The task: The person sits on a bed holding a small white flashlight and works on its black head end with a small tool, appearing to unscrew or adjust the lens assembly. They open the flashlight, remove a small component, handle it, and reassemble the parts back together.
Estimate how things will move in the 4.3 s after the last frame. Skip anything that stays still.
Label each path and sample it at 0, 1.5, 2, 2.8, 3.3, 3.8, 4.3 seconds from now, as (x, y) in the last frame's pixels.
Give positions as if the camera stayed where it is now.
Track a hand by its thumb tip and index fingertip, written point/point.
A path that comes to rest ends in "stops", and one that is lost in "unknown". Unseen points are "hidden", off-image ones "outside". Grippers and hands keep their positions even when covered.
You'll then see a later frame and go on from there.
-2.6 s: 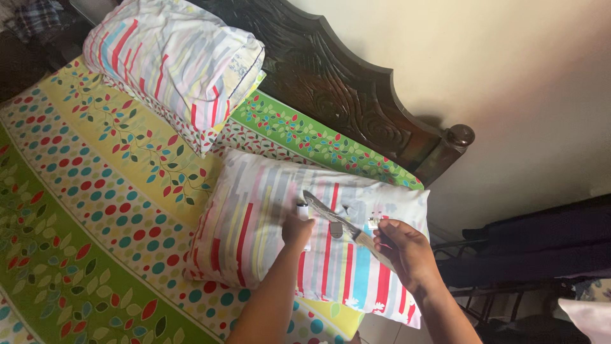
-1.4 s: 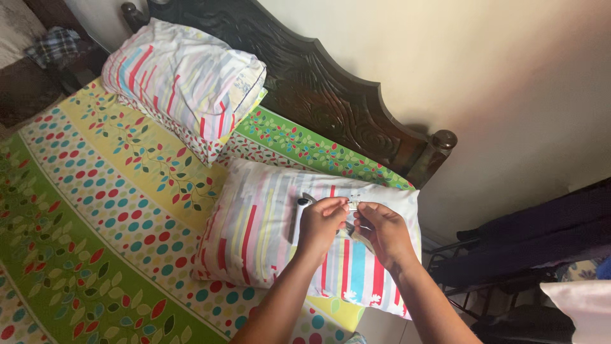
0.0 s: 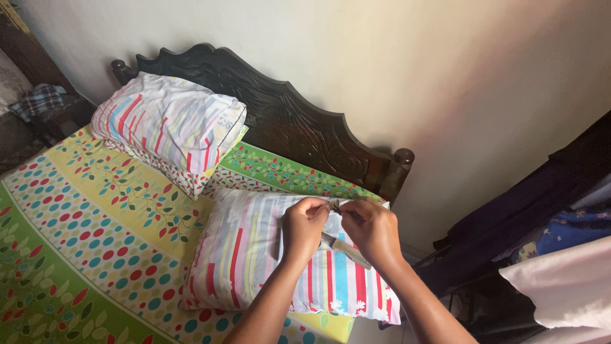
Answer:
right hand: (347, 214)/(347, 205) (345, 201)/(344, 195) (340, 201)/(339, 195) (348, 203)/(345, 195) (346, 203)/(344, 195) (338, 205)/(338, 199) (338, 203)/(336, 196)

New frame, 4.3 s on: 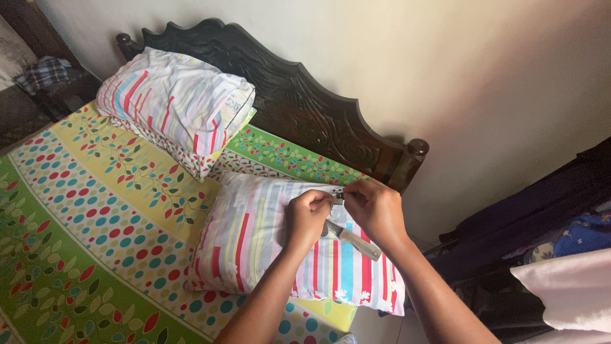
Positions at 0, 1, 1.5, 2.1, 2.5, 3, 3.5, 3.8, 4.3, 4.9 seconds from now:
small shiny metal plate component: (337, 201) (324, 203) (323, 212) (322, 211) (320, 210) (323, 211) (322, 216) (329, 204) (328, 207) (322, 205)
small thin black tool: (341, 195) (370, 199) (364, 229) (361, 229) hidden hidden hidden hidden hidden hidden
left hand: (329, 201)/(329, 200) (318, 205)/(318, 202) (316, 214)/(316, 212) (315, 212)/(316, 213) (311, 210)/(311, 212) (314, 214)/(312, 219) (315, 217)/(316, 222) (312, 211)/(312, 214) (323, 208)/(323, 207) (317, 206)/(315, 205)
right hand: (350, 193)/(348, 186) (378, 201)/(378, 199) (369, 234)/(368, 230) (367, 226)/(368, 219) (341, 219)/(338, 203) (330, 219)/(322, 208) (333, 224)/(324, 212) (336, 209)/(333, 204) (333, 213)/(332, 209) (327, 211)/(325, 207)

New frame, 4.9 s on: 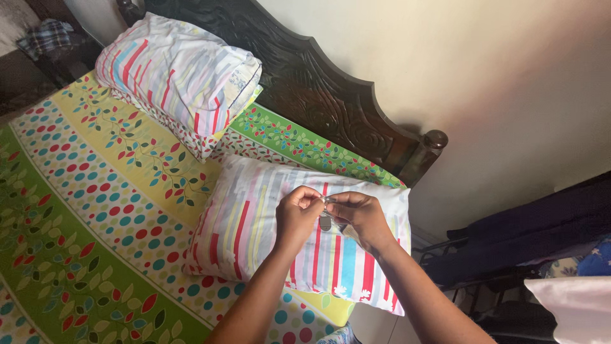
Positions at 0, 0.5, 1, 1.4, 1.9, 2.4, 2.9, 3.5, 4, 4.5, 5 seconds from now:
white cylindrical flashlight body with black head: (295, 201) (295, 201) (295, 201) (295, 201) (293, 207) (308, 191) (320, 197) (334, 206) (335, 215) (348, 221) (350, 220)
small shiny metal plate component: (327, 201) (323, 200) (329, 197) (360, 191) (371, 204) (367, 192) (349, 179) (372, 177) (370, 184) (365, 194) (363, 199)
left hand: (320, 201)/(319, 199) (316, 201)/(316, 200) (306, 195)/(306, 193) (291, 213)/(282, 209) (300, 217)/(289, 208) (314, 208)/(307, 185) (324, 209)/(317, 182) (333, 212)/(328, 186) (338, 217)/(335, 190) (351, 234)/(354, 202) (347, 235)/(355, 206)
right hand: (332, 207)/(329, 202) (329, 205)/(327, 203) (336, 203)/(333, 201) (366, 197)/(363, 196) (380, 208)/(376, 206) (377, 196)/(372, 195) (359, 185)/(354, 180) (383, 181)/(378, 179) (378, 190)/(375, 188) (367, 198)/(363, 193) (364, 206)/(359, 199)

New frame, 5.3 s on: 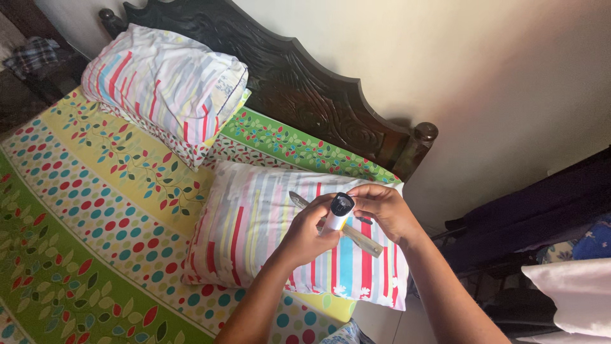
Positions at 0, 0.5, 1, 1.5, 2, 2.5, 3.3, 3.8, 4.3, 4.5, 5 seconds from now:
white cylindrical flashlight body with black head: (336, 217) (333, 211) (331, 203) (330, 199) (334, 204) (340, 207) (339, 211) (333, 206) (325, 210) (322, 209) (313, 209)
small thin black tool: (364, 220) (364, 220) (366, 212) (357, 190) (359, 204) (367, 216) (372, 222) (367, 198) (358, 195) (367, 202) (360, 210)
left hand: (339, 233)/(345, 203) (334, 226)/(338, 195) (327, 216)/(330, 181) (323, 209)/(327, 177) (322, 214)/(329, 181) (325, 216)/(335, 184) (327, 215)/(333, 184) (321, 220)/(325, 188) (315, 227)/(316, 200) (314, 226)/(312, 197) (314, 226)/(311, 193)
right hand: (355, 200)/(350, 194) (365, 219)/(364, 210) (366, 217)/(369, 214) (361, 203)/(365, 193) (367, 213)/(365, 203) (368, 216)/(368, 207) (375, 225)/(377, 218) (363, 200)/(366, 197) (358, 199)/(360, 196) (369, 203)/(375, 200) (362, 214)/(361, 208)

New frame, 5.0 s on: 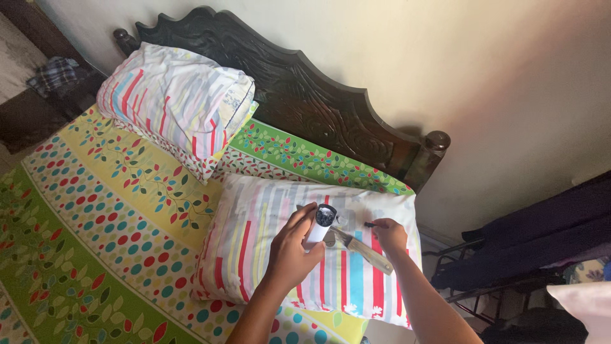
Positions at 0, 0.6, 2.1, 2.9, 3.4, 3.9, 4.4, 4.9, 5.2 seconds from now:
white cylindrical flashlight body with black head: (320, 226) (316, 234) (333, 243) (326, 225) stops
small shiny metal plate component: hidden hidden hidden (355, 205) (342, 205) (337, 204) stops
left hand: (321, 243)/(318, 209) (322, 240)/(322, 217) (339, 253)/(342, 223) (328, 238)/(324, 208) (327, 237)/(322, 209) (327, 236)/(321, 207) (326, 237)/(320, 209) stops
right hand: (372, 226)/(371, 220) (356, 197)/(351, 197) (352, 213)/(347, 208) (367, 206)/(363, 205) (354, 207)/(351, 206) (348, 208)/(346, 206) stops

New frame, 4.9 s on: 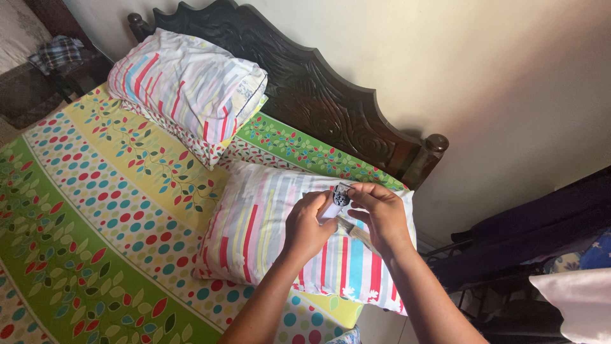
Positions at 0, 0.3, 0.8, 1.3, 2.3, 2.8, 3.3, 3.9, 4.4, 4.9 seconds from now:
left hand: (335, 221)/(329, 194) (334, 221)/(330, 197) (337, 221)/(331, 196) (337, 222)/(332, 190) (320, 193)/(340, 197) (325, 194)/(342, 199) (329, 194)/(344, 196) (331, 195)/(336, 192) (331, 193)/(341, 197) (330, 196)/(342, 198)

